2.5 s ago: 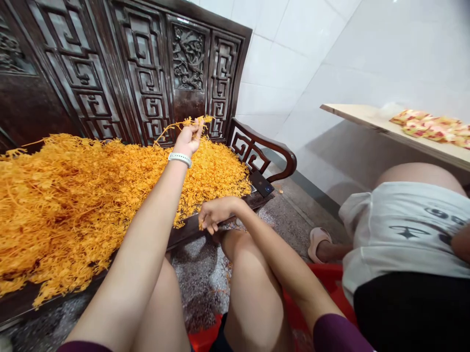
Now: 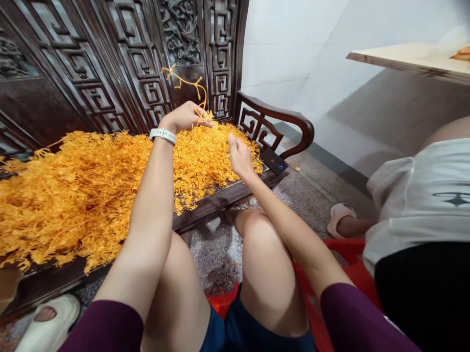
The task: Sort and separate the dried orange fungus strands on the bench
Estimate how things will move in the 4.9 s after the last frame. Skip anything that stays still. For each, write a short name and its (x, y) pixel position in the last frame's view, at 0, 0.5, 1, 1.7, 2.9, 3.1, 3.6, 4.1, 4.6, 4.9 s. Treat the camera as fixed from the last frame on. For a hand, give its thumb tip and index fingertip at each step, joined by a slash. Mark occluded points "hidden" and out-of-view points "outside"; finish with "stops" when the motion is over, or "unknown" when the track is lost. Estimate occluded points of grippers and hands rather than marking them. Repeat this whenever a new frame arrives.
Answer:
orange branching stem: (201, 97) (208, 111) (207, 113) (206, 117) (178, 102) (185, 102) (197, 102) (189, 98) (180, 98) (195, 105)
left hand: (208, 121)/(201, 117) (207, 135)/(208, 128) unknown
right hand: (227, 138)/(224, 150) (219, 146)/(223, 153) (202, 160)/(204, 147) (204, 156)/(215, 167) (224, 130)/(215, 145) (216, 145)/(215, 153) (213, 147)/(220, 158) (205, 207)/(214, 208) (207, 167)/(209, 156) (213, 151)/(216, 141)

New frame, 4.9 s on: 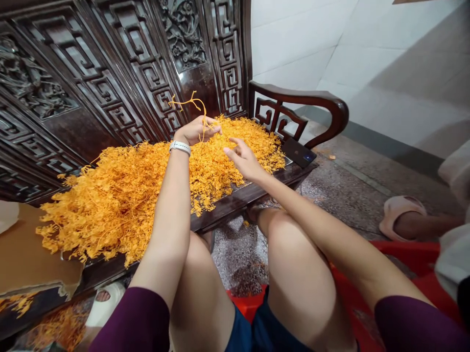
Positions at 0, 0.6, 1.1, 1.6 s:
orange branching stem: (201, 109) (191, 114) (178, 113) (205, 117)
left hand: (223, 130)/(218, 134) (212, 127)/(208, 126) (201, 116)/(201, 127) (223, 149)/(220, 148)
right hand: (224, 151)/(227, 141) (211, 219)/(218, 218) (223, 159)/(220, 151) (219, 146)/(229, 156)

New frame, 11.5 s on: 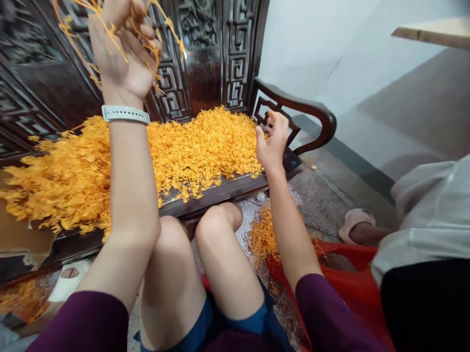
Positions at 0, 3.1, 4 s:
left hand: outside (197, 164)/(202, 161) (122, 119)/(121, 119)
right hand: (261, 124)/(264, 111) (173, 211)/(173, 183) (191, 220)/(190, 209)

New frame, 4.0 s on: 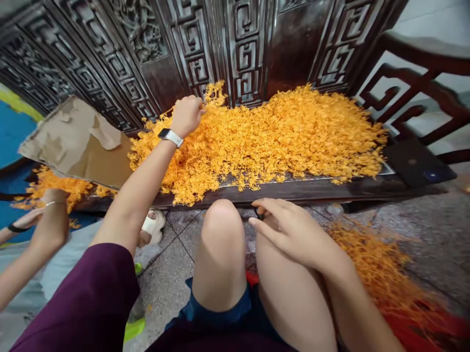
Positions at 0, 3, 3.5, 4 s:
leafy orange sprig: (211, 97) (269, 112) (252, 93) (237, 90)
left hand: (204, 111)/(202, 111) (276, 107)/(271, 112) unknown
right hand: (254, 219)/(252, 207) (294, 96)/(285, 112) (256, 102)/(258, 119) (260, 94)/(261, 111)

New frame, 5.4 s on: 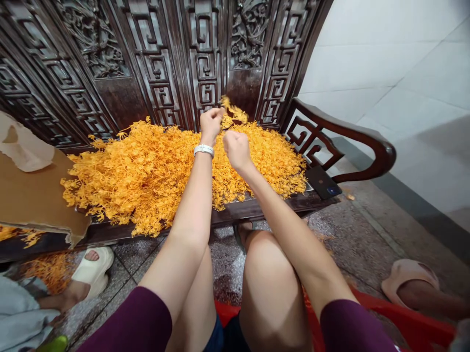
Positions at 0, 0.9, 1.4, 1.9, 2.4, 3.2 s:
leafy orange sprig: (231, 112) (222, 108) (230, 124) (229, 121) (201, 111) (243, 117)
left hand: (225, 109)/(223, 116) (221, 106)/(218, 109) (232, 123)/(226, 128) (231, 118)/(223, 126) (197, 102)/(200, 115) (238, 115)/(234, 123)
right hand: (221, 135)/(230, 146) (245, 133)/(238, 139) (231, 125)/(227, 140) (222, 131)/(224, 142) (219, 148)/(217, 158) (233, 137)/(232, 146)

